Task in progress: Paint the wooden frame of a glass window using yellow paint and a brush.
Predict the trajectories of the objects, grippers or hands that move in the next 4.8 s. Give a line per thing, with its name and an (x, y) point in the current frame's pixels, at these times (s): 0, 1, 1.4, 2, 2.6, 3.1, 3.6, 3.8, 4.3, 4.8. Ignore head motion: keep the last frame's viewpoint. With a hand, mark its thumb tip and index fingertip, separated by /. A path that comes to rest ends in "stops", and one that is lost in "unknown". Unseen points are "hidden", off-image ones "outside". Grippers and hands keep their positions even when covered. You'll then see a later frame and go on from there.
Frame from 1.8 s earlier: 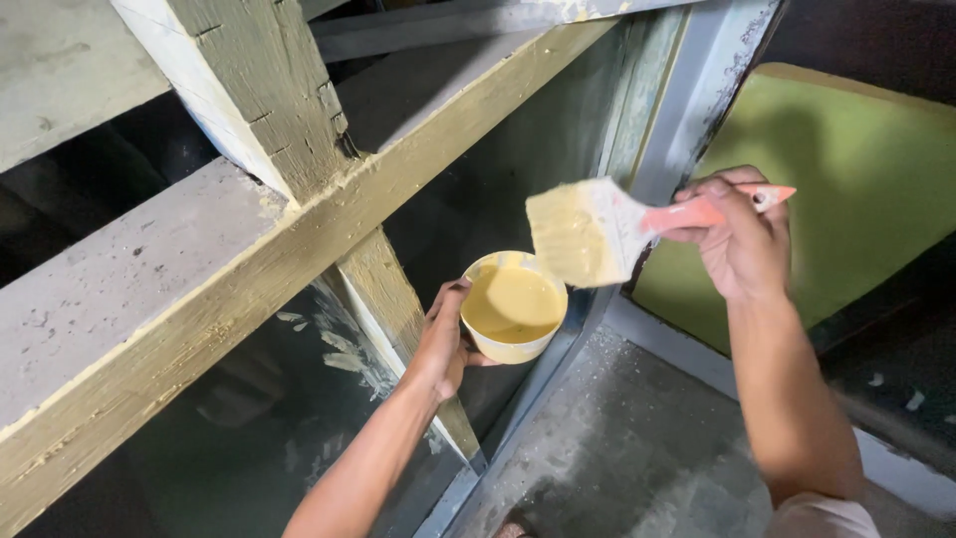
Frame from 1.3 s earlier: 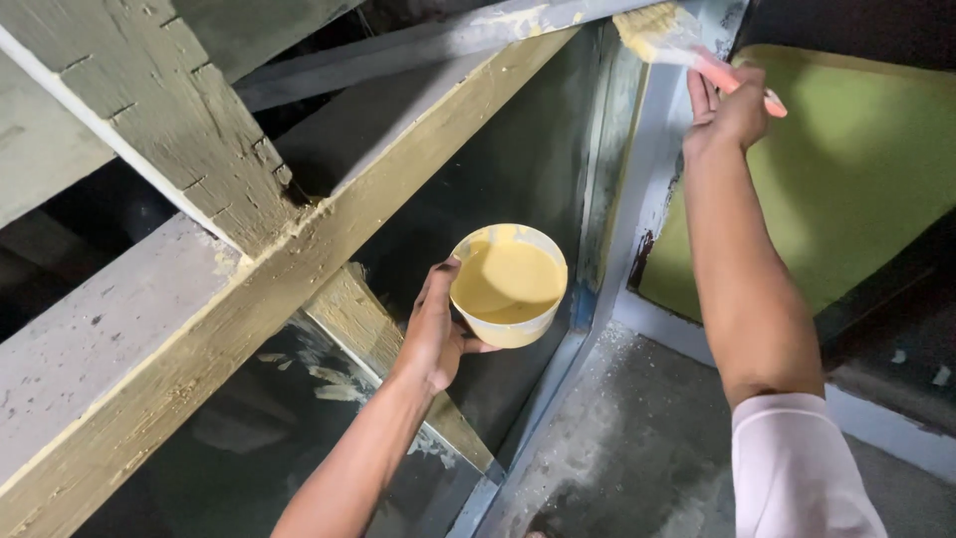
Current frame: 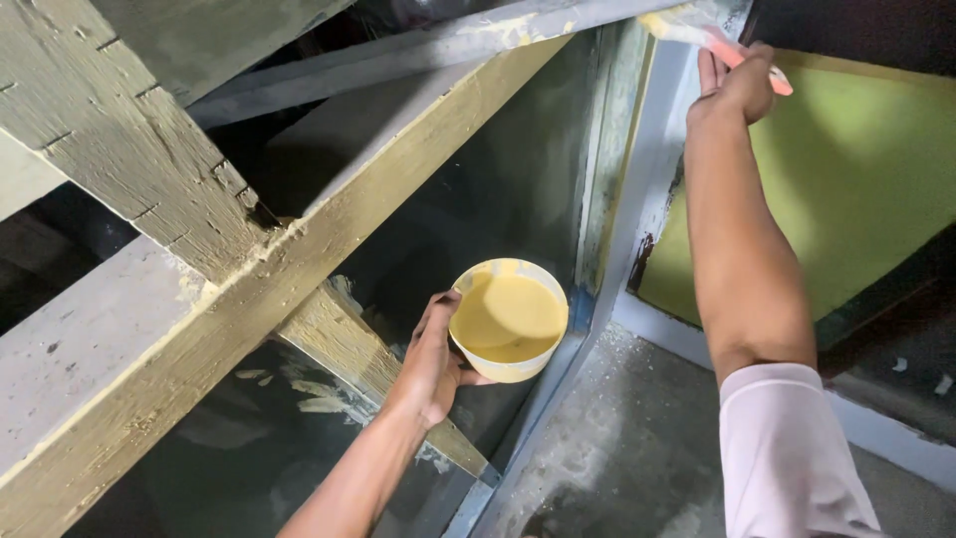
paintbrush with orange handle: (711, 37) (586, 162) (648, 57) (530, 170) (528, 157) (666, 38) (570, 111) (541, 157) (591, 92) (670, 30)
white plastic cup of yellow paint: (508, 318) (484, 334) (491, 345) (504, 346) (506, 354) (492, 359) (472, 345) (482, 340) (495, 300) (505, 272)
left hand: (448, 296)/(469, 292) (426, 314)/(449, 310) (429, 324)/(450, 317) (448, 323)/(469, 318) (452, 333)/(474, 328) (432, 338)/(452, 330) (411, 325)/(434, 316) (419, 316)/(441, 308) (436, 275)/(461, 268) (448, 240)/(470, 247)
right hand: (754, 42)/(738, 42) (670, 140)/(660, 138) (705, 70)/(704, 72) (615, 176)/(620, 178) (611, 120)/(603, 122) (709, 52)/(703, 52) (631, 127)/(633, 124) (601, 174)/(612, 164) (657, 76)/(653, 79) (716, 24)/(717, 25)

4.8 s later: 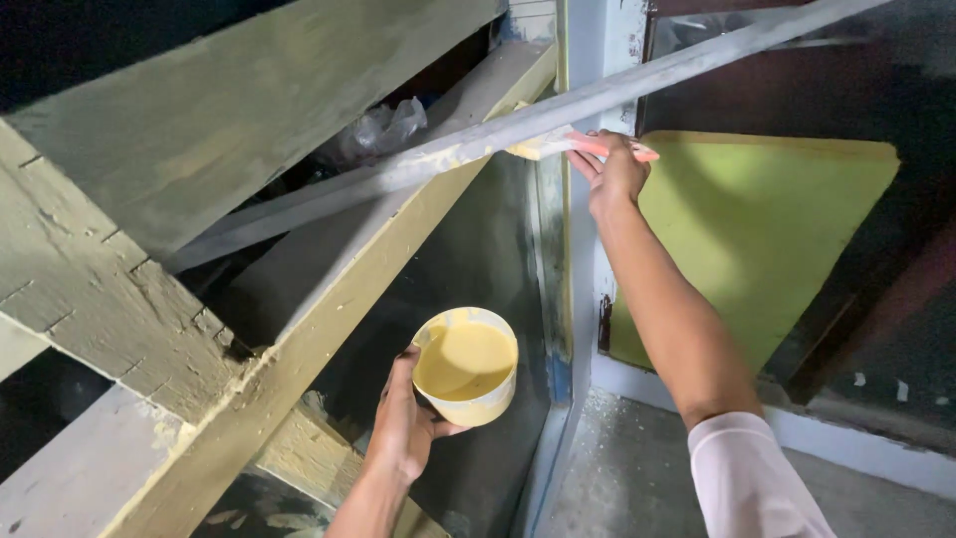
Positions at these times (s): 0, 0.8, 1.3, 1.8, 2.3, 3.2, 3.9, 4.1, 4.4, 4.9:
paintbrush with orange handle: (568, 140) (519, 190) (537, 192) (486, 250) (359, 458) (488, 249) (421, 357) (491, 233) (559, 165) (468, 261)
white plastic cup of yellow paint: (466, 365) (457, 360) (452, 388) (449, 438) (441, 484) (415, 515) outside outside outside outside
left hand: (408, 344)/(431, 345) (401, 339)/(426, 340) (392, 376)/(410, 369) (385, 426)/(403, 414) (370, 472)/(404, 454) (341, 510)/(373, 487) outside outside outside outside
right hand: (602, 134)/(603, 133) (570, 184)/(570, 184) (583, 192)/(583, 190) (541, 253)/(543, 250) (446, 398)/(440, 396) (539, 251)/(541, 248) (492, 336)/(490, 332) (549, 231)/(544, 225) (598, 172)/(594, 170) (518, 268)/(521, 262)

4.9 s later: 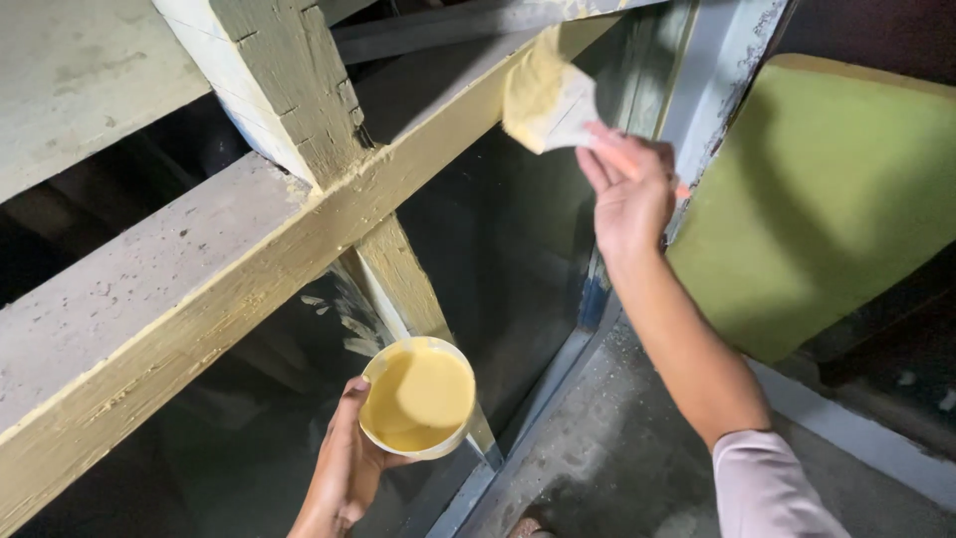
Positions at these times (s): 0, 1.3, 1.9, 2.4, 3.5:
paintbrush with orange handle: (583, 126) (562, 144) (279, 392) (425, 248) (405, 165)
white plastic cup of yellow paint: (418, 398) (377, 423) (320, 474) (324, 476) (349, 429)
left hand: (355, 374)/(383, 377) (305, 422)/(345, 404) (240, 483)/(286, 454) (238, 482)/(292, 451) (255, 413)/(313, 390)
right hand: (633, 142)/(637, 138) (613, 181)/(606, 166) (381, 402)/(367, 386) (501, 237)/(498, 231) (484, 145)/(489, 159)

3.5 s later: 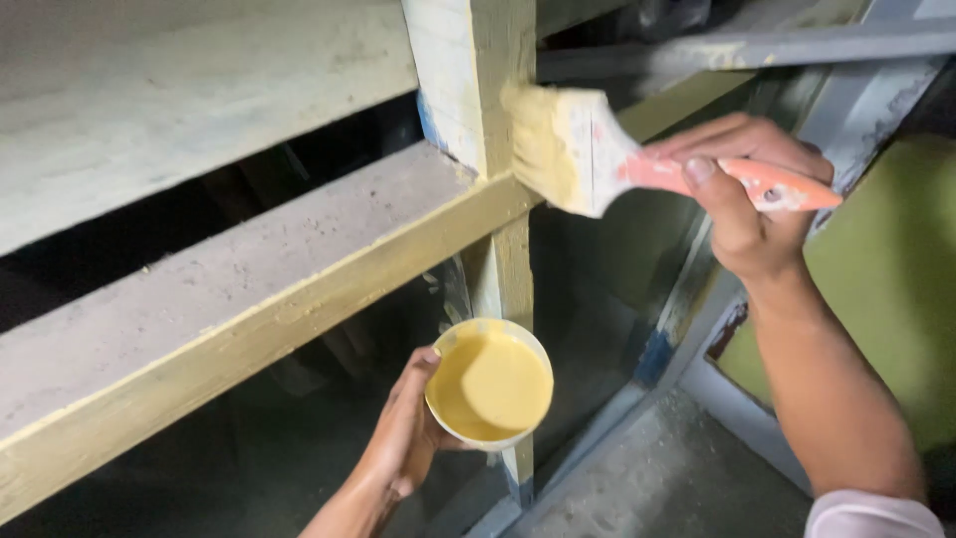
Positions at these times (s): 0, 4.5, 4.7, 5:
paintbrush with orange handle: (624, 164) (603, 95) (617, 150) (612, 109)
white plastic cup of yellow paint: (488, 384) (495, 411) stops
left hand: (428, 347)/(458, 349) (440, 371)/(463, 383) (438, 375)/(460, 388) (438, 374)/(457, 390)
right hand: (699, 155)/(694, 169) (718, 45)/(698, 48) (679, 100)/(676, 122) unknown

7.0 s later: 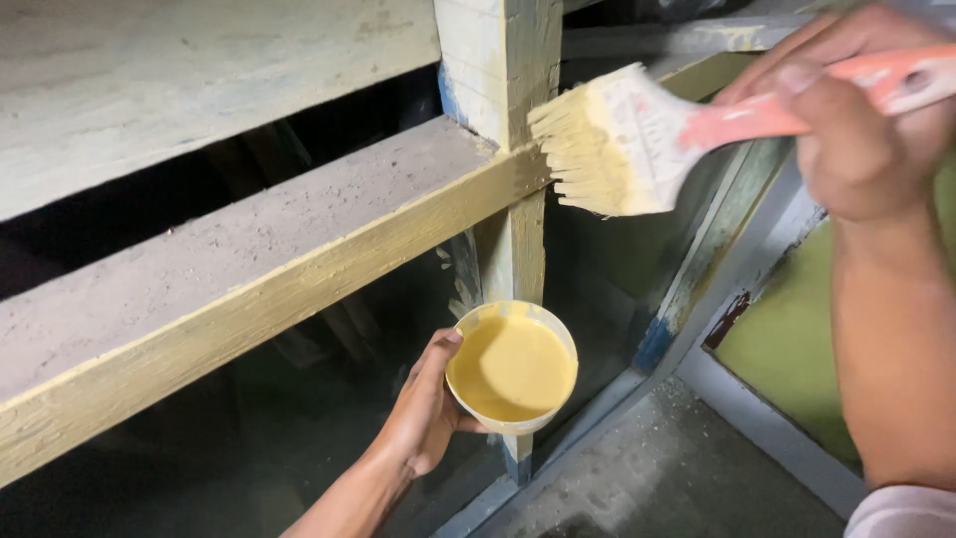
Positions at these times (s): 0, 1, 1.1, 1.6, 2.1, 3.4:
paintbrush with orange handle: (687, 131) (477, 419) (467, 424) (442, 426) (455, 376) (470, 366)
white plastic cup of yellow paint: (511, 366) (465, 456) (465, 457) (445, 460) (412, 451) (381, 449)
left hand: (452, 334)/(480, 337) (418, 447)/(434, 436) (418, 450)/(433, 440) (398, 454)/(414, 441) (360, 450)/(380, 433) (325, 455)/(348, 435)
right hand: (787, 87)/(766, 128) (480, 383)/(486, 384) (468, 390)/(475, 390) (441, 392)/(449, 391) (479, 325)/(478, 327) (505, 345)/(503, 333)

